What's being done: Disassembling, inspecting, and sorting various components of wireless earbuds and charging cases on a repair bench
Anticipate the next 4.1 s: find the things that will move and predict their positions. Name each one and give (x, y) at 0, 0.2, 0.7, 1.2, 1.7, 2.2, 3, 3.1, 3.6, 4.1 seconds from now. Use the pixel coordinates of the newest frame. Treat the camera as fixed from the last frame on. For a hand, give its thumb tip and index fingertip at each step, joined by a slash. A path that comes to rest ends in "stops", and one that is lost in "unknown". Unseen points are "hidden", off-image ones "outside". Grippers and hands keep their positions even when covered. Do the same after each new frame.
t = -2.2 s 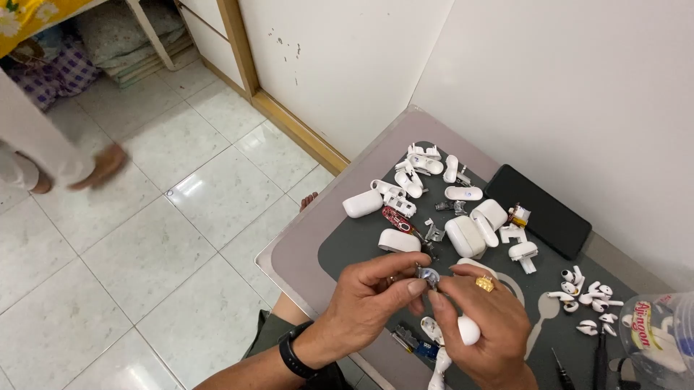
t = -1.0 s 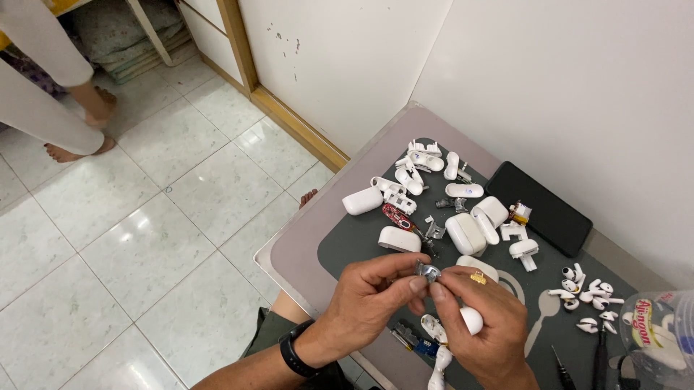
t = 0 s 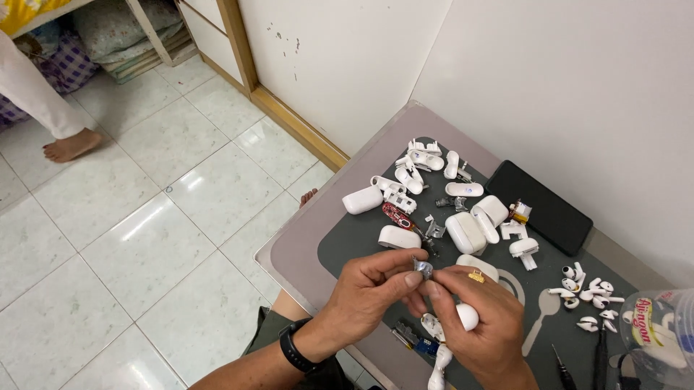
grey metal hinge: (423, 269) (424, 272) (424, 275) (422, 270) (419, 268) (420, 272) (420, 281) (421, 283) (429, 278) (437, 294)
white charging case lid: (466, 316) (465, 316) (467, 318) (471, 305) (472, 308) (470, 307) (473, 328) (473, 329) (480, 316) (504, 315)
left hand: (416, 278)/(430, 255) (419, 283)/(429, 258) (420, 284)/(431, 266) (411, 264)/(425, 257) (407, 256)/(428, 254) (410, 260)/(426, 257) (412, 269)/(431, 264) (412, 269)/(431, 266) (416, 283)/(427, 256) (432, 298)/(436, 292)
right hand: (433, 284)/(434, 276) (434, 283)/(431, 269) (435, 284)/(434, 268) (437, 280)/(429, 268) (434, 283)/(428, 269) (426, 291)/(438, 260) (424, 299)/(436, 273) (423, 297)/(434, 276) (438, 297)/(441, 266) (458, 302)/(440, 274)

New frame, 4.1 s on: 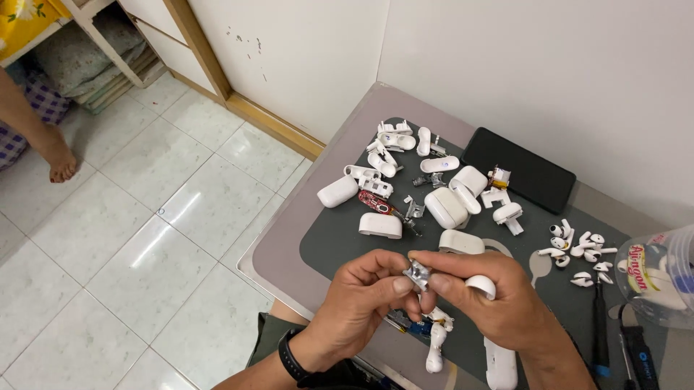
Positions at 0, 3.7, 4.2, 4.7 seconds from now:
grey metal hinge: (418, 275) (346, 243) stops
grey metal hinge: (436, 180) hidden hidden (421, 160)
white charging case lid: (480, 287) hidden (558, 265) (559, 272)
left hand: (408, 281)/(412, 274) (437, 178)/(435, 178) (452, 180)/(463, 179) (428, 165)/(414, 161)

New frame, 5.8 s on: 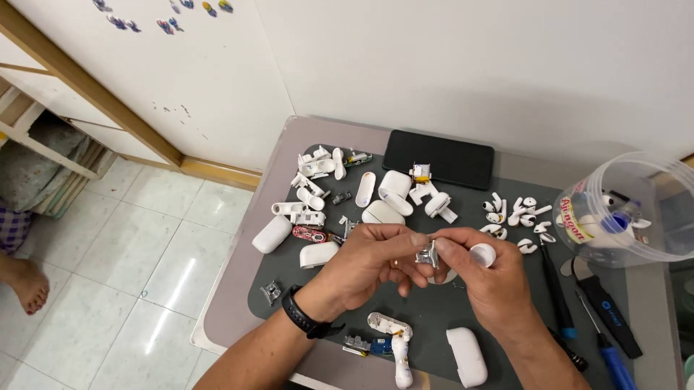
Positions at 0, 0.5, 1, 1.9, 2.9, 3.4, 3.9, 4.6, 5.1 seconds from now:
grey metal hinge: (427, 256) (429, 256) (430, 260) hidden (343, 189) stops
grey metal hinge: (349, 226) (349, 226) (349, 226) (349, 226) (398, 240) (426, 248) (429, 251) (431, 245) (436, 251)
white charging case lid: (481, 256) (483, 256) (498, 277) (493, 257) (476, 267) (493, 261) (492, 259) (483, 255) (505, 274)
left hand: (425, 238)/(426, 256) (421, 239)/(429, 256) (423, 273)/(435, 242) (341, 194)/(345, 197) (353, 227)/(350, 237) (415, 238)/(423, 236) (419, 238)/(431, 244) (420, 244)/(427, 248) (423, 254)/(431, 245)
right hand: (441, 245)/(432, 240) (445, 246)/(434, 241) (448, 257)/(440, 252) (458, 233)/(445, 228) (441, 250)/(430, 236) (447, 249)/(435, 244) (448, 248)/(435, 248) (448, 241)/(433, 239) (450, 258)/(447, 249)

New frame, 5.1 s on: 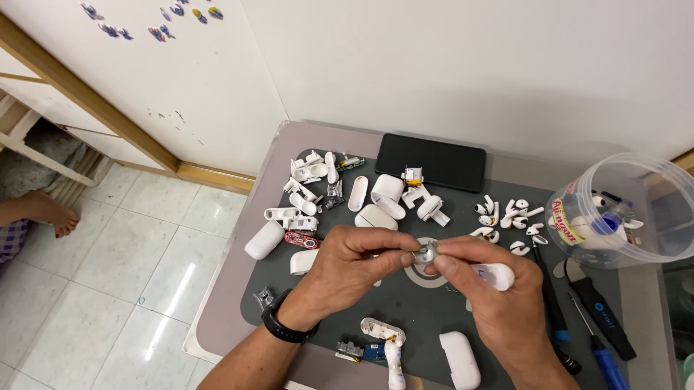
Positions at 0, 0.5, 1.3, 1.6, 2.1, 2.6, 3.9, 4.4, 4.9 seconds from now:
grey metal hinge: (425, 253) (426, 247) (431, 246) (423, 252) (332, 317) (329, 328) outside (485, 389) (469, 377)
white charging case lid: (493, 276) (495, 279) (499, 270) (479, 258) (570, 349) (577, 370) (498, 374) (481, 372) (464, 369)
left hand: (412, 258)/(419, 248) (407, 252)/(414, 241) (414, 256)/(421, 250) (415, 263)/(418, 258) (333, 334)/(331, 302) (320, 344)/(329, 306) outside outside (461, 381)/(487, 375)
right hand: (439, 261)/(436, 251) (442, 259)/(436, 245) (449, 251)/(440, 237) (442, 244)/(426, 234) (599, 332)/(547, 338) (604, 370)/(576, 328) (515, 382)/(497, 347) (500, 381)/(482, 339) (485, 370)/(463, 342)

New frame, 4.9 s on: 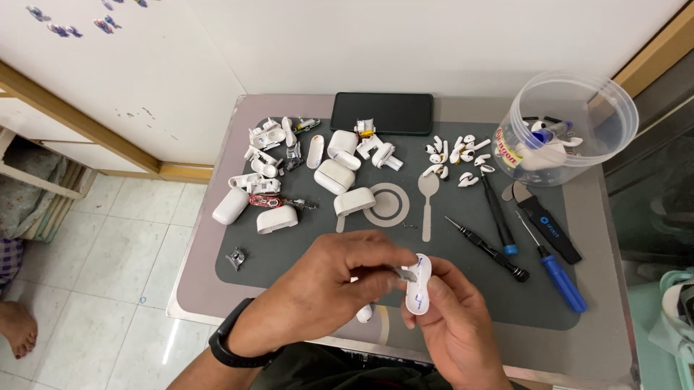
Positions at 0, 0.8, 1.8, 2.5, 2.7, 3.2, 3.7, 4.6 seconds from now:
grey metal hinge: (406, 275) (402, 264) (425, 273) (448, 274) (447, 273) (444, 266) (442, 271) (456, 282)
white charging case lid: (418, 284) (413, 279) (423, 268) (436, 274) (436, 274) (436, 271) (442, 273) (458, 275)
left hand: (395, 276)/(415, 267) (421, 269)/(404, 259) (417, 287)/(421, 262) (445, 276)/(445, 294) (445, 273)/(446, 286) (440, 267)/(438, 279) (458, 276)/(459, 266) (455, 284)/(468, 274)
right hand: (434, 281)/(417, 262) (421, 291)/(420, 258) (434, 284)/(427, 251) (446, 290)/(443, 257) (447, 288)/(444, 257) (446, 286)/(442, 258) (451, 293)/(455, 262) (456, 283)/(463, 266)

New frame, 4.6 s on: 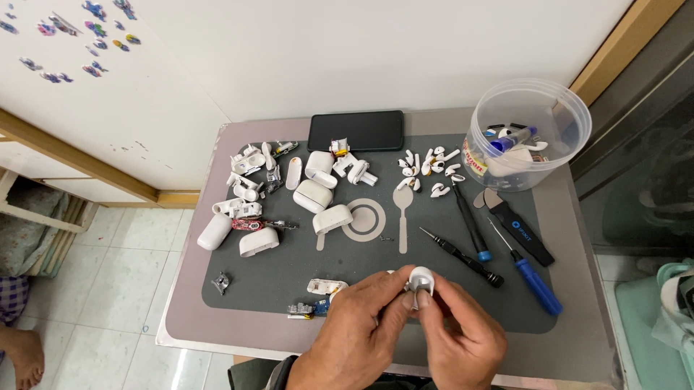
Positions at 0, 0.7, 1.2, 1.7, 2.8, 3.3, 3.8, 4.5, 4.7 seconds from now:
grey metal hinge: (418, 292) (415, 296) (540, 280) (477, 294) (454, 295) (463, 292) (439, 288) hidden hidden
white charging case lid: (420, 285) (417, 291) (542, 269) (482, 285) (457, 288) (466, 284) (444, 284) (450, 288) (452, 286)
white lid liner with blue mark: hidden hidden (330, 312) (330, 312) (335, 247) (360, 256) (375, 258) (453, 284) (454, 282)
left hand: (411, 294)/(425, 284) (408, 304)/(429, 290) (208, 289)/(220, 279) (285, 300)/(286, 290) (328, 238)/(341, 249) (356, 245)/(364, 269) (376, 254)/(376, 270) (426, 266)/(429, 286) (426, 267)/(435, 278)
right hand: (422, 293)/(427, 276) (427, 293)/(419, 272) (542, 271)/(532, 262) (480, 286)/(489, 266) (466, 287)/(472, 269) (462, 286)/(466, 264) (449, 287)/(449, 265) (472, 278)/(445, 265) (484, 276)/(442, 264)

